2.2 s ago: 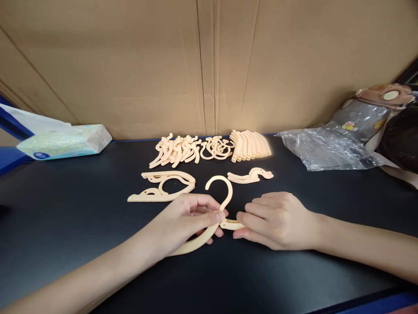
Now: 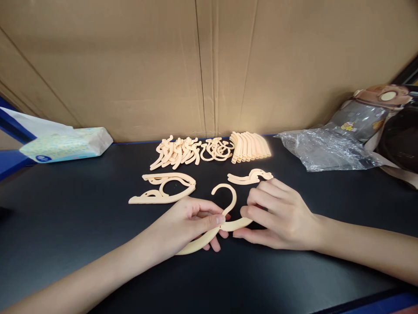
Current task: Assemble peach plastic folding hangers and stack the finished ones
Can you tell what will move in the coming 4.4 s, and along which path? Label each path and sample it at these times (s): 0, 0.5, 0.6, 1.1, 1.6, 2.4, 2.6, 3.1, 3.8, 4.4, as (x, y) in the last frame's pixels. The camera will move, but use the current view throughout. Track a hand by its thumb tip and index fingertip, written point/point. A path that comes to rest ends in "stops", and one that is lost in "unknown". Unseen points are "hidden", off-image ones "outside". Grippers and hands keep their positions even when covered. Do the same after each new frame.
peach folding hanger body with hook: (222, 223) (223, 222) (223, 222) (229, 217) (242, 212) (252, 207) (253, 207) (256, 208) (257, 210) (251, 211)
peach curved hanger end piece: (247, 181) (247, 181) (247, 181) (247, 181) (247, 181) (247, 181) (247, 181) (249, 180) (239, 187) (227, 222)
left hand: (233, 218)/(231, 231) (233, 220)/(233, 230) (233, 220)/(233, 230) (237, 232)/(233, 236) (226, 232)/(232, 223) (223, 220)/(233, 219) (224, 222)/(235, 220) (224, 226)/(237, 221) (219, 217)/(235, 200) (223, 224)/(225, 228)
right hand: (235, 232)/(248, 218) (236, 224)/(240, 212) (236, 224)/(239, 212) (239, 223)/(231, 213) (245, 201)/(250, 204) (266, 174)/(263, 173) (268, 176)/(273, 172) (269, 180)/(278, 182) (259, 190)/(262, 191) (241, 230)/(247, 223)

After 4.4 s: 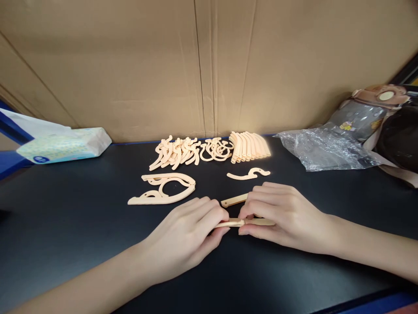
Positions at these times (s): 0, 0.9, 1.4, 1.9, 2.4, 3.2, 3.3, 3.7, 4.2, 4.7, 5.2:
peach folding hanger body with hook: (251, 211) (248, 203) (249, 190) (249, 189) (248, 189) (247, 190) (248, 190) (247, 190) (247, 191) (247, 193) (245, 196)
peach curved hanger end piece: (227, 223) (218, 215) (211, 207) (212, 210) (214, 215) (213, 221) (213, 221) (214, 221) (215, 221) hidden hidden
left hand: (223, 225)/(225, 229) (207, 216)/(217, 223) (215, 207)/(211, 215) (213, 212)/(215, 219) (215, 216)/(213, 227) (228, 232)/(209, 228) (228, 228)/(209, 229) (227, 224)/(210, 229) (226, 225)/(209, 229) (225, 223)/(207, 230) (223, 226)/(207, 229)
right hand: (242, 230)/(247, 223) (252, 225)/(253, 231) (243, 213)/(245, 212) (241, 214)/(243, 210) (241, 217)/(234, 205) (241, 221)/(234, 211) (241, 221)/(234, 211) (242, 220)/(230, 209) (243, 221)/(229, 210) (242, 225)/(230, 211) (241, 227)/(230, 216)

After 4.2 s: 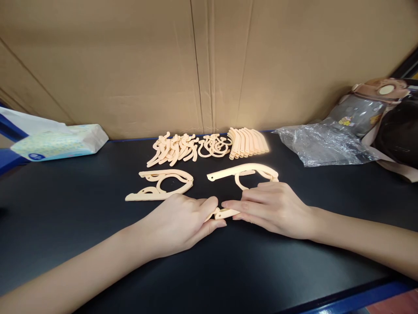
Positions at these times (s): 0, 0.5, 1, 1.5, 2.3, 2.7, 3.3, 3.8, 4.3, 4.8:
peach folding hanger body with hook: (243, 186) (243, 187) (242, 190) (240, 191) (239, 192) (239, 193) (240, 187) (241, 191) (245, 197) (244, 192)
peach curved hanger end piece: (210, 215) hidden hidden hidden hidden hidden hidden hidden hidden (168, 203)
left hand: (222, 219)/(205, 223) (221, 217)/(203, 224) (219, 221)/(203, 223) (218, 221)/(203, 224) (223, 223)/(219, 209) (224, 224)/(221, 208) (223, 218)/(216, 210) (222, 218)/(208, 221) (222, 217)/(209, 220) (211, 214)/(217, 214)
right hand: (239, 215)/(226, 204) (238, 219)/(226, 205) (237, 221)/(226, 210) (235, 221)/(223, 211) (233, 221)/(221, 212) (234, 220)/(223, 213) (236, 214)/(226, 207) (239, 222)/(234, 207) (245, 184)/(245, 188) (248, 178)/(241, 182)

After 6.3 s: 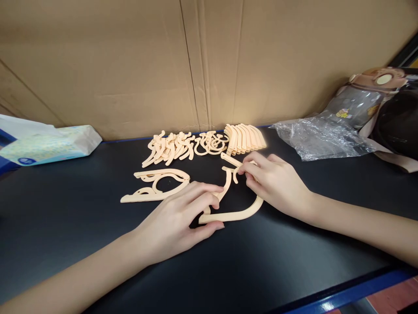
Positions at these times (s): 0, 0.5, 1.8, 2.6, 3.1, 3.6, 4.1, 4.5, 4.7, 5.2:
peach folding hanger body with hook: (240, 192) (241, 194) (237, 192) (234, 194) (234, 216) (228, 225) (215, 207) (213, 212) stops
peach curved hanger end piece: (222, 192) (229, 200) hidden (219, 194) (217, 199) (215, 204) (223, 188) (220, 187) (219, 185) (218, 183)
peach curved hanger end piece: (229, 169) (229, 169) (229, 169) (229, 169) (229, 169) (229, 169) (229, 169) (229, 169) (229, 169) (250, 177)
left hand: (218, 220)/(216, 216) (220, 228)/(224, 222) (211, 221)/(226, 226) (208, 199)/(207, 204) (209, 202)/(209, 205) (216, 211)/(210, 202) (214, 210)/(220, 200) (216, 212)/(221, 197) (217, 215)/(222, 196) (218, 216)/(224, 204)
right hand: (251, 172)/(242, 174) (248, 173)/(240, 176) (243, 177)/(236, 182) (242, 185)/(231, 190) (235, 211)/(226, 194) (236, 205)/(225, 199) (232, 212)/(235, 205) (234, 235)/(235, 223) (240, 208)/(236, 196) (253, 170)/(266, 176)

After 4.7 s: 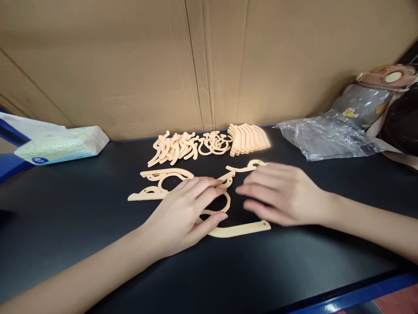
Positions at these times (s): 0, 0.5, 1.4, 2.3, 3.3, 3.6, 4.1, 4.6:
peach folding hanger body with hook: (219, 212) (218, 210) (211, 202) (214, 194) (215, 193) (215, 195) (215, 198) (214, 199)
peach curved hanger end piece: (248, 167) (255, 176) (260, 176) (251, 176) (252, 185) (253, 188) (250, 194) (250, 196)
left hand: (224, 213)/(227, 194) (224, 214)/(230, 202) (225, 217)/(225, 199) (219, 208)/(223, 207) (221, 208)/(222, 207) (221, 211)/(221, 211) (220, 211)/(220, 214) (220, 212)/(222, 214)
right hand: (246, 206)/(241, 195) (258, 169)/(271, 176) (251, 180)/(254, 174) (248, 180)/(248, 182) (240, 196)/(256, 200) (241, 196)/(258, 201) (244, 200)/(255, 198) (242, 201)/(255, 196)

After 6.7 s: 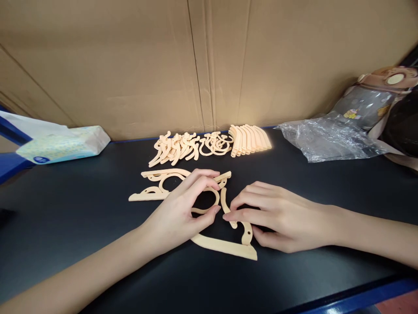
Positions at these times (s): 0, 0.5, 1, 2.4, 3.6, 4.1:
peach folding hanger body with hook: (208, 216) (207, 219) (209, 218) (237, 210) (229, 209) (224, 194)
peach curved hanger end piece: (220, 183) (220, 182) (224, 187) (242, 189) (213, 198) (209, 185)
peach curved hanger end piece: (236, 220) (223, 234) (223, 235) (224, 191) (209, 217) (207, 206)
left hand: (213, 204)/(218, 195) (217, 204)/(219, 193) (221, 212)/(222, 203) (213, 207)/(229, 198) (232, 236)/(225, 185) (226, 217)/(218, 177)
right hand: (251, 225)/(228, 221) (248, 281)/(225, 248) (253, 253)/(224, 251) (249, 182)/(240, 179) (241, 200)/(234, 184) (241, 187)/(258, 197)

